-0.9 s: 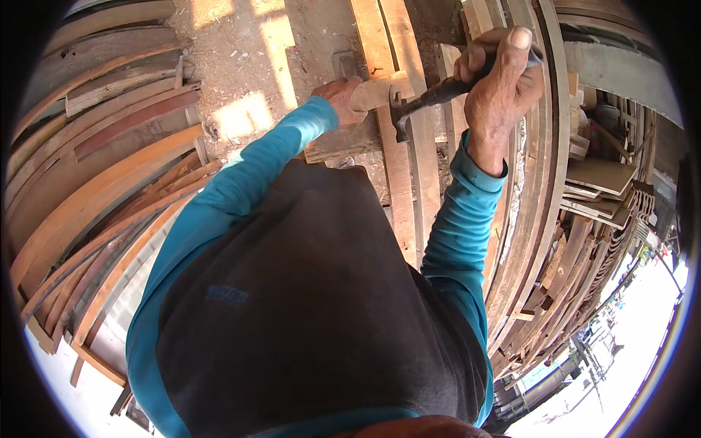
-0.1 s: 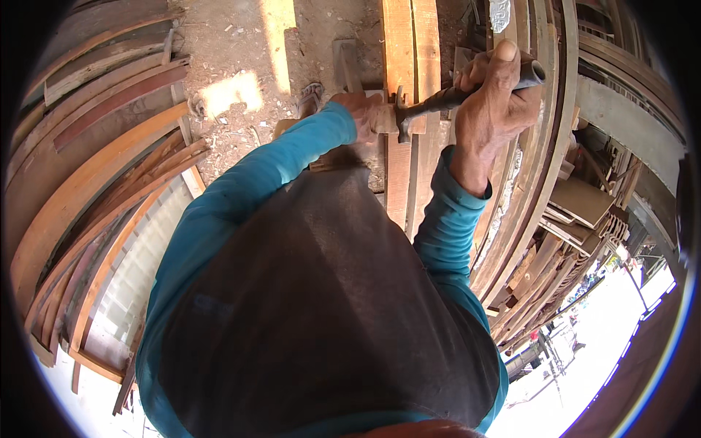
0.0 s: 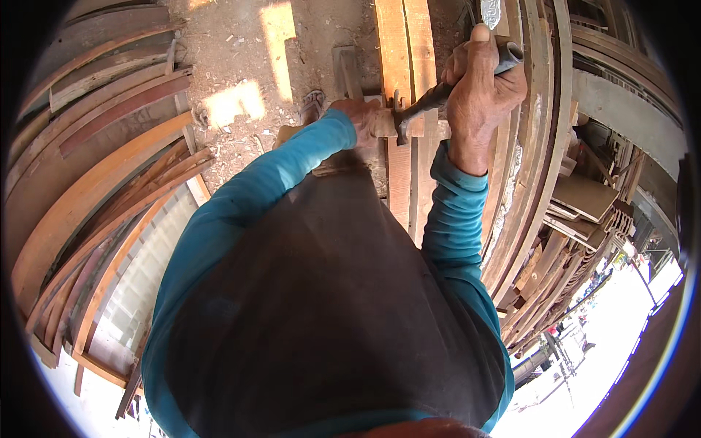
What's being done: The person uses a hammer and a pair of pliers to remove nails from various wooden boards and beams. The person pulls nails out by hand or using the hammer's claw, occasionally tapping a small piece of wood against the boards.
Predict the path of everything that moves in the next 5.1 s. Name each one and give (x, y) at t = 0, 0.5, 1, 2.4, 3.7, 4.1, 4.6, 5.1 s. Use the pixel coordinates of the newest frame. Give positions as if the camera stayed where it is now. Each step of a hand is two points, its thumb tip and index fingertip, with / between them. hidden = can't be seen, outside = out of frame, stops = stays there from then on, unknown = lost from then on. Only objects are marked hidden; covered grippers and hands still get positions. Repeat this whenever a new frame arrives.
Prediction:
claw hammer with dark handle: (440, 95) (441, 127) (430, 139) (324, 294) (325, 309) (314, 330) (374, 376) hidden
small flat wood block: (392, 122) (386, 113) (368, 108) (355, 195) (345, 260) (367, 315) (445, 318) (483, 291)
left hand: (370, 141)/(373, 108) (368, 135)/(367, 95) (358, 130)/(353, 84) (348, 204)/(354, 173) (335, 265)/(344, 245) (352, 309)/(371, 302) (433, 320)/(454, 307) (423, 309)/(434, 299)
right hand: (479, 26)/(472, 51) (490, 128)/(480, 150) (457, 171)/(455, 190) (329, 335)/(330, 331) (335, 327)/(328, 325) (325, 339)/(317, 338) (380, 396)/(377, 389) (446, 357)/(449, 347)

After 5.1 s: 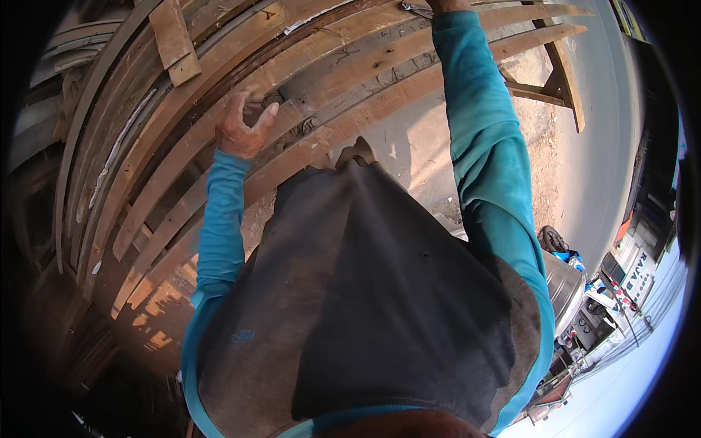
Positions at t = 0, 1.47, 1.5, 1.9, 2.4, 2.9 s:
small flat wood block: (174, 39) (174, 39) (174, 39) (174, 39) (174, 40) (267, 100)
long wooden beam: (332, 134) (368, 132) (369, 131) (387, 130) stops
left hand: (275, 108)/(257, 89) (335, 162)/(322, 147) (335, 162)/(322, 147) (306, 125)/(283, 109) (203, 56)/(168, 68) (308, 121)/(285, 103)
right hand: outside (433, 25)/(432, 12) (431, 26)/(432, 13) outside outside outside

